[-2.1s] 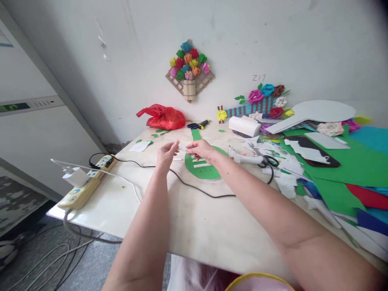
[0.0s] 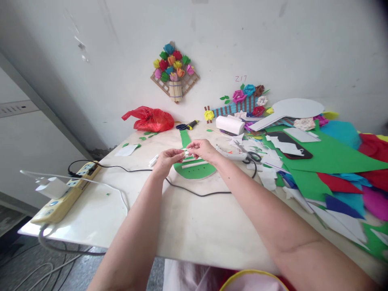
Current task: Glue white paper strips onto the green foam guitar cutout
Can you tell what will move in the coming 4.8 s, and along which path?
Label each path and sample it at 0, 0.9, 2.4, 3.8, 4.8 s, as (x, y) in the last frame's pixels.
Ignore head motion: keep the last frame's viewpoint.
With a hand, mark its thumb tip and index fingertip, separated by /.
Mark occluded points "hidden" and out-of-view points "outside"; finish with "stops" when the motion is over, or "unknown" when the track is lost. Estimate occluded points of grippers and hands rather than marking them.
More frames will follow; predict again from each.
white hot glue gun: (233, 155) (233, 155) (233, 155) (233, 155) (226, 128)
short white paper strip: (184, 151) (190, 152) (209, 156) (204, 152) (197, 147)
short white paper strip: (187, 153) (191, 152) (210, 156) (205, 153) (198, 148)
left hand: (185, 155)/(184, 153) (191, 155)/(189, 157) (212, 155)/(208, 158) (204, 153)/(202, 155) (198, 150)/(197, 151)
right hand: (188, 152)/(187, 149) (189, 145)/(188, 147) (205, 148)/(212, 152) (232, 150)/(232, 149) (215, 139)/(217, 139)

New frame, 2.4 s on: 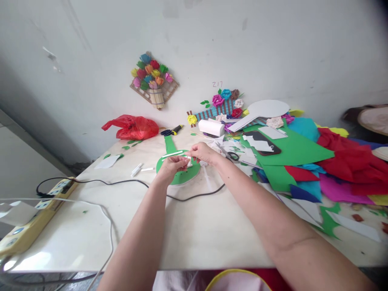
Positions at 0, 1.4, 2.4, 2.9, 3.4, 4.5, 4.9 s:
white hot glue gun: (205, 162) (205, 162) (199, 134) (188, 139) (188, 139) (187, 140) (189, 138)
short white paper strip: (189, 161) (184, 158) (177, 154) (181, 155) (182, 156) (181, 154) (176, 152)
short white paper strip: (190, 161) (185, 159) (178, 154) (183, 156) (183, 156) (182, 155) (178, 153)
left hand: (190, 160)/(188, 163) (183, 158)/(182, 160) (177, 156)/(177, 157) (182, 157)/(181, 159) (182, 158)/(181, 159) (183, 158)/(181, 159) (178, 156)/(178, 157)
right hand: (185, 154)/(191, 157) (212, 153)/(212, 151) (194, 144)/(196, 144) (183, 153)/(186, 147) stops

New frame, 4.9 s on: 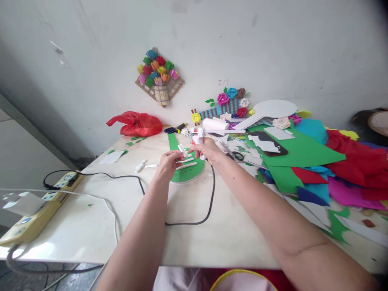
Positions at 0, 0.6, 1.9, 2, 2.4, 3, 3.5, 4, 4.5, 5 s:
white hot glue gun: (197, 134) (204, 129) (199, 136) (199, 136) (200, 136) (200, 134) (201, 134) (201, 135) (202, 132) (201, 135)
right hand: (189, 149)/(192, 145) (193, 144)/(199, 147) (191, 149)/(200, 150) (191, 149)/(200, 149) (192, 149)/(200, 149) (193, 149)/(200, 148) (194, 148)/(202, 149) (194, 149)/(200, 148) (195, 146)/(204, 148) (194, 150)/(202, 150)

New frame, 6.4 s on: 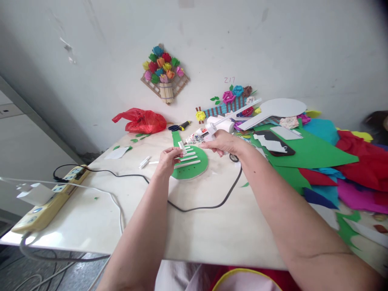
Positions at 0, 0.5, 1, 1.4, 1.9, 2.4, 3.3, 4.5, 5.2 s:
white hot glue gun: (208, 132) (206, 135) (206, 134) (206, 135) (213, 133) (217, 147) (220, 152) stops
right hand: (199, 147)/(208, 147) (200, 150)/(209, 149) (199, 150)/(209, 149) (201, 151)/(209, 149) (207, 142)/(212, 138) (218, 154)/(218, 150) (191, 143)/(185, 140) (195, 139)/(180, 137) (190, 144)/(179, 142)

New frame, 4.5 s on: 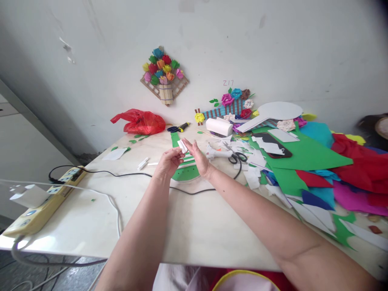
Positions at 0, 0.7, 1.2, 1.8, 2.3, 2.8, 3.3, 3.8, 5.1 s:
short white paper strip: (181, 146) (182, 147) (182, 147) (180, 146) (180, 146) (182, 147) (183, 146) (189, 151) (189, 151)
short white paper strip: (184, 146) (184, 148) (183, 148) hidden hidden (183, 148) (184, 146) (190, 151) (190, 151)
left hand: (181, 151)/(182, 149) (183, 151)/(183, 150) (183, 152)/(183, 151) (181, 151)/(182, 150) (181, 151)/(182, 149) (181, 151)/(183, 150) (183, 151)/(184, 150) (188, 155)/(189, 154) (190, 152)/(188, 159)
right hand: (195, 141)/(180, 139) (190, 145)/(178, 143) (188, 147)/(183, 136) (182, 158)/(178, 145) (182, 159)/(178, 144) (187, 148)/(188, 138) (185, 150)/(185, 140) (189, 146)/(189, 150) (190, 145)/(193, 149)

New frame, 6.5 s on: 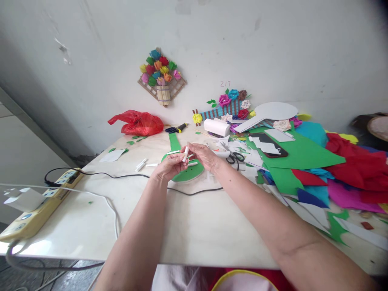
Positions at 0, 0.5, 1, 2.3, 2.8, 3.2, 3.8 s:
short white paper strip: (186, 154) (179, 147) (160, 141) (130, 151) (120, 156) (118, 156) (118, 147)
short white paper strip: (186, 154) (180, 147) (160, 141) (131, 151) (120, 156) (119, 156) (119, 147)
left hand: (185, 157)/(186, 158) (180, 152)/(179, 152) (162, 145)/(161, 145) (134, 151)/(132, 154) (124, 156)/(123, 160) (121, 157)/(121, 160) (123, 150)/(122, 152)
right hand: (188, 144)/(184, 151) (193, 141)/(195, 147) (197, 146)/(198, 148) (157, 165)/(155, 164) (148, 164)/(147, 163) (140, 172)/(139, 168) (145, 167)/(145, 169)

